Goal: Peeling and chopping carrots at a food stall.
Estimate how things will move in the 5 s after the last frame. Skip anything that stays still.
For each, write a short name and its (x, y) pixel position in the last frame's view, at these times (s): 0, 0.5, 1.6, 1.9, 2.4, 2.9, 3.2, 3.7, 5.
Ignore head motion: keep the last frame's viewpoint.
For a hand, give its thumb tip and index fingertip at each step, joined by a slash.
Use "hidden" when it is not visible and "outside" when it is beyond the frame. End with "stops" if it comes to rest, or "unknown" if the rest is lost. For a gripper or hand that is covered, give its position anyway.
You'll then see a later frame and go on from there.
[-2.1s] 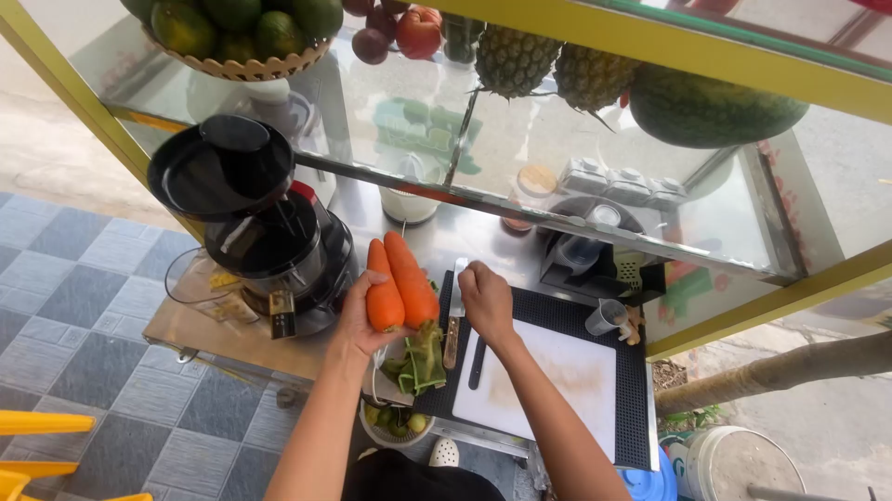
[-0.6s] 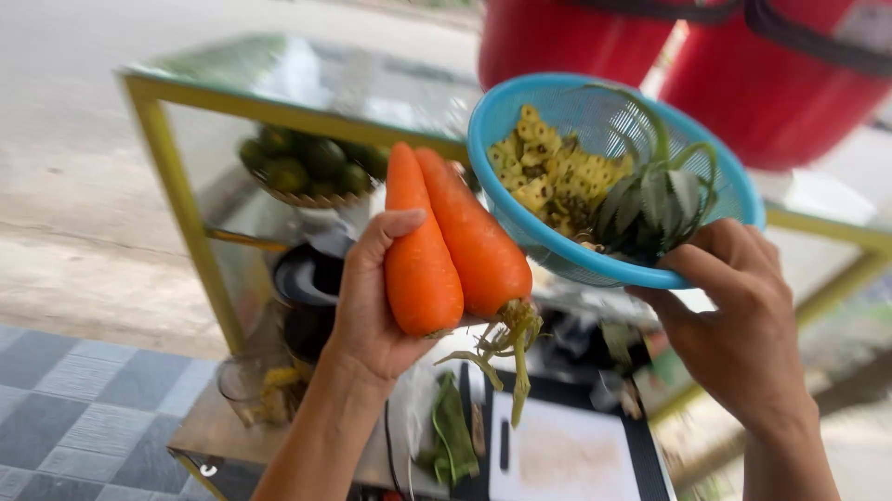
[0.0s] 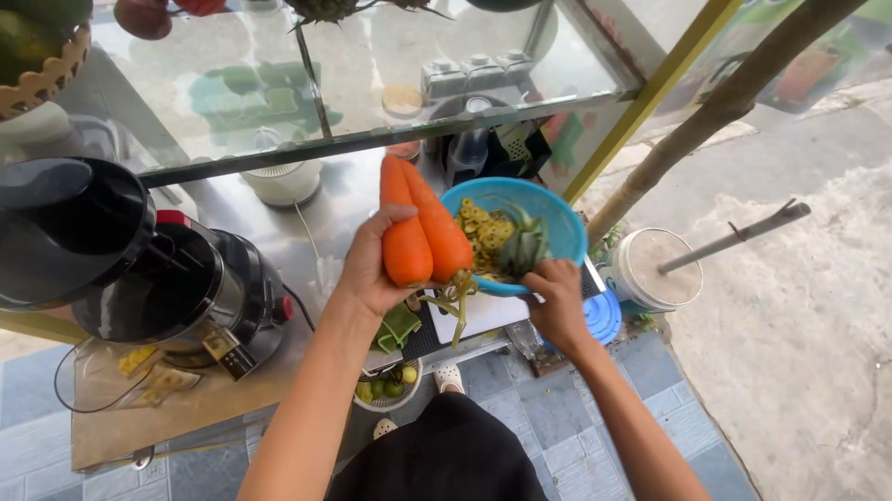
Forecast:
carrot without stem: (403, 230) (456, 242) (460, 216) stops
carrot with green stem: (438, 227) (444, 179) (414, 197) stops
blue plastic basket: (510, 237) (487, 225) (464, 222) stops
left hand: (406, 212)/(427, 206) (460, 226)/(441, 223) (328, 263)/(327, 268) (329, 255)/(317, 251) (330, 245)/(330, 237) (342, 243)/(334, 231) (342, 233)/(341, 241) (366, 219)/(359, 218) (357, 229)/(357, 229)
right hand: (518, 298)/(528, 289) (506, 286)/(497, 274) (348, 259)/(359, 259) (356, 249)/(363, 240) (362, 244)/(362, 244) (379, 196)/(363, 206) (389, 188)/(374, 187) (378, 196)/(370, 207) (405, 193)/(390, 200)

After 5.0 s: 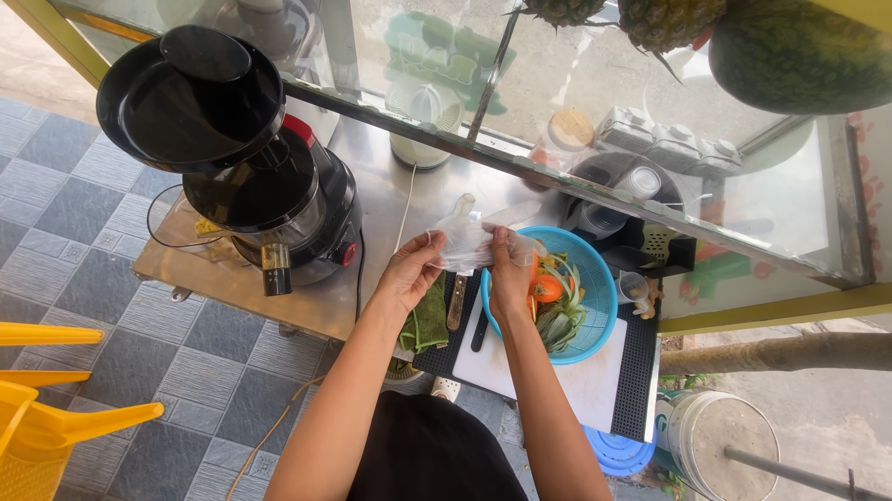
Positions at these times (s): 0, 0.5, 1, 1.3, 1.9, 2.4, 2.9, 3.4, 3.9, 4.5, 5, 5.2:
left hand: (440, 240)/(440, 238) (428, 234)/(431, 234) (467, 262)/(456, 238) (460, 251)/(459, 252) (444, 236)/(458, 236) (450, 235)/(470, 253) (425, 230)/(445, 216) (444, 243)/(451, 242) (384, 213)/(415, 204) (433, 213)/(420, 205) (391, 201)/(415, 191) (437, 188)/(445, 183)
right hand: (502, 231)/(484, 229) (513, 231)/(497, 232) (519, 232)/(503, 231) (540, 231)/(523, 230) (520, 232)/(504, 235) (540, 220)/(520, 221) (476, 253)/(490, 244) (441, 269)/(441, 272) (419, 286)/(419, 286) (440, 259)/(438, 257) (410, 288)/(411, 275) (471, 279)/(471, 274)

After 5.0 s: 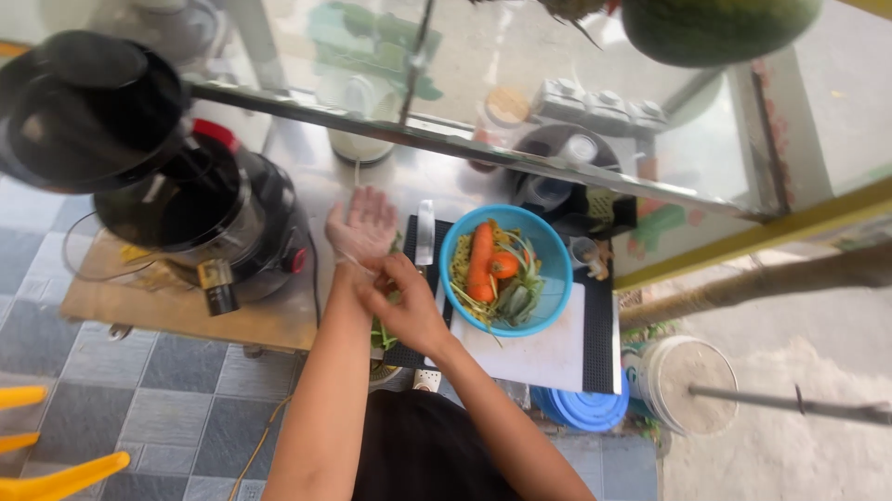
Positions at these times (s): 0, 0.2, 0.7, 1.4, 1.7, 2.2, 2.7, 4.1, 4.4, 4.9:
carrot without stem: (503, 264) (503, 264) (503, 264) (520, 254) (513, 259) (504, 246) (505, 268) (483, 252) (488, 266) (488, 257)
blue plastic basket: (506, 270) (506, 270) (520, 265) stops
pale green grater-peeler: (601, 206) (601, 206) (601, 206) (622, 208) (605, 238) (571, 237) (573, 223) (549, 216) (536, 211) (576, 208)
left hand: (335, 201)/(360, 188) (381, 181)/(388, 175) (483, 213)/(473, 202) (519, 257)/(510, 250) (508, 276)/(494, 231) (508, 231)/(518, 255) (511, 243)/(520, 253) (479, 223)/(499, 235) (487, 234)/(507, 254) (486, 225)/(512, 247)
right hand: (361, 287)/(360, 274) (424, 268)/(423, 264) (602, 212)/(596, 209) (636, 201)/(629, 201) (597, 241)/(577, 233) (550, 255)/(547, 248) (553, 237)/(555, 232) (535, 228)/(533, 224) (531, 219)/(525, 216) (562, 223)/(569, 216)

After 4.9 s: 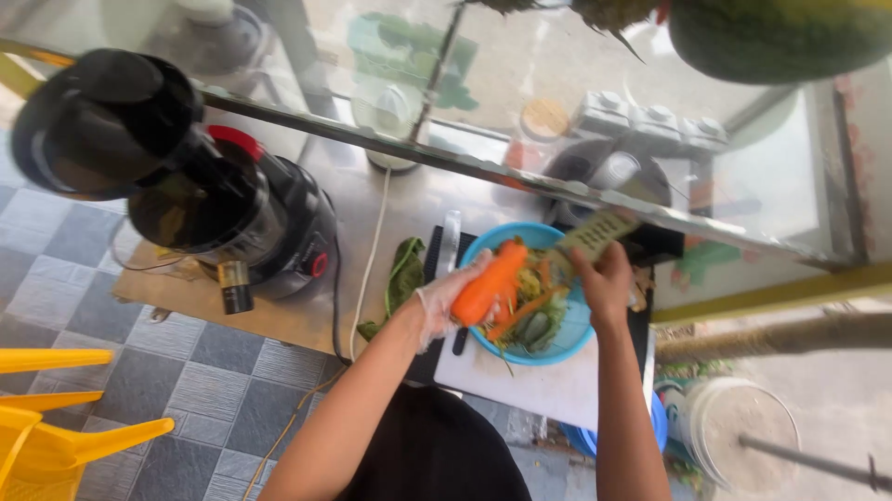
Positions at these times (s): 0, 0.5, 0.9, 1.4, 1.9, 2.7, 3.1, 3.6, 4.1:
carrot without stem: (488, 284) (505, 274) (492, 284) (493, 300) (481, 303) (502, 307) (498, 282) (496, 308) (495, 298)
pale green grater-peeler: (592, 235) (544, 254) (631, 245) (529, 253) (590, 227) (582, 236) (558, 252) (592, 225) (534, 251)
left hand: (486, 251)/(515, 274) (497, 244)/(523, 259) (492, 255)/(505, 257) (495, 258)/(511, 273) (477, 276)/(497, 274) (502, 274)/(518, 295) (501, 252)/(519, 262) (499, 277)/(513, 296) (504, 261)/(517, 275)
right hand: (576, 251)/(585, 243) (536, 270)/(533, 261) (619, 246)/(619, 253) (522, 271)/(518, 262) (572, 241)/(575, 241) (573, 239)/(579, 255) (549, 268)/(544, 260) (577, 238)/(578, 238) (528, 268)/(523, 258)

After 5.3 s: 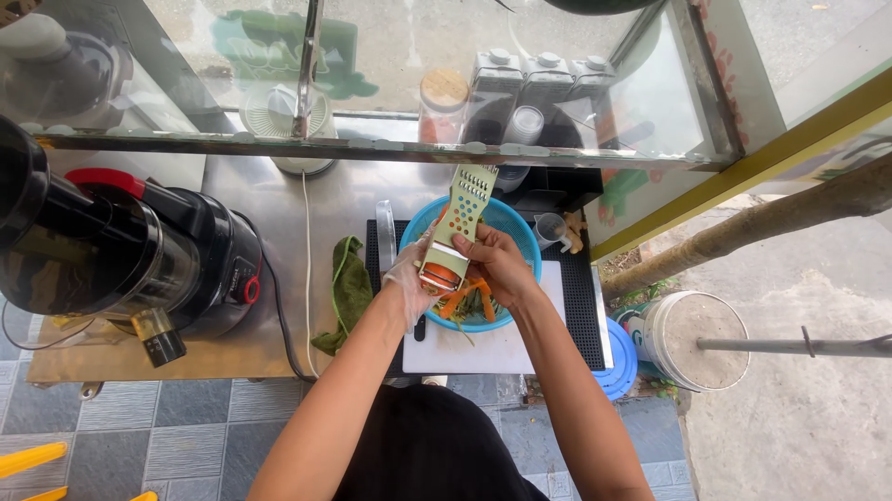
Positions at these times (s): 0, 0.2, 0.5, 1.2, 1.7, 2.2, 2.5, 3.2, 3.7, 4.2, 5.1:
carrot without stem: (440, 270) (446, 273) (434, 268) (440, 281) (438, 269) (442, 277) (431, 279) (421, 277) (531, 285) (561, 317) (530, 311)
carrot with green stem: (442, 236) (442, 236) (442, 236) (442, 236) (442, 236) (442, 236) (442, 236) (442, 236) (442, 236) (442, 236) (446, 215)
pale green grater-peeler: (459, 225) (486, 196) (514, 170) (507, 188) (466, 214) (474, 200) (522, 189) (524, 192) (516, 222) (559, 283) (589, 268)
left hand: (428, 225)/(450, 236) (437, 238)/(456, 251) (430, 240)/(453, 253) (431, 255)/(454, 274) (422, 227)/(442, 241) (429, 254)/(449, 277) (416, 259)/(437, 259) (414, 251)/(437, 270) (488, 282)/(495, 235) (419, 259)/(424, 252) (463, 239)/(425, 213)
right hand: (458, 234)/(450, 229) (478, 207)/(473, 209) (501, 203)/(511, 202) (497, 198)/(498, 203) (460, 229)/(455, 225) (469, 206)/(473, 214) (512, 198)/(517, 195) (512, 196)/(509, 198) (521, 237)/(506, 229) (545, 300)/(543, 297) (574, 283)/(570, 277)

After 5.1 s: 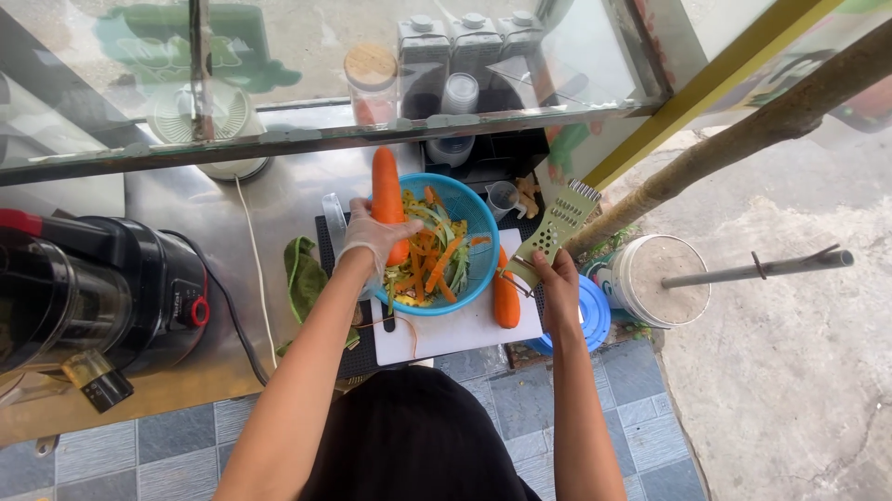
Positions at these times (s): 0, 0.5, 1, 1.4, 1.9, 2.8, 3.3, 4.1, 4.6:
carrot with green stem: (389, 205) (380, 231) (349, 245) (334, 237) (355, 252) (356, 280) (343, 242) (352, 273) (354, 226)
pale green grater-peeler: (552, 234) (460, 201) (387, 206) (382, 206) (447, 162) (425, 181) (443, 180) (465, 154) (410, 204)
left hand: (422, 225)/(379, 203) (371, 198)/(406, 206) (354, 210)/(388, 222) (338, 216)/(378, 219) (363, 228)/(397, 246) (369, 243)/(404, 260) (352, 217)/(380, 222) (360, 252)/(400, 268) (362, 205)/(399, 219)
right hand: (540, 251)/(535, 246) (449, 226)/(450, 209) (386, 220)/(383, 211) (379, 211)/(379, 208) (436, 174)/(445, 179) (424, 178)/(421, 184) (441, 179)/(445, 186) (458, 163)/(467, 162) (410, 210)/(402, 202)

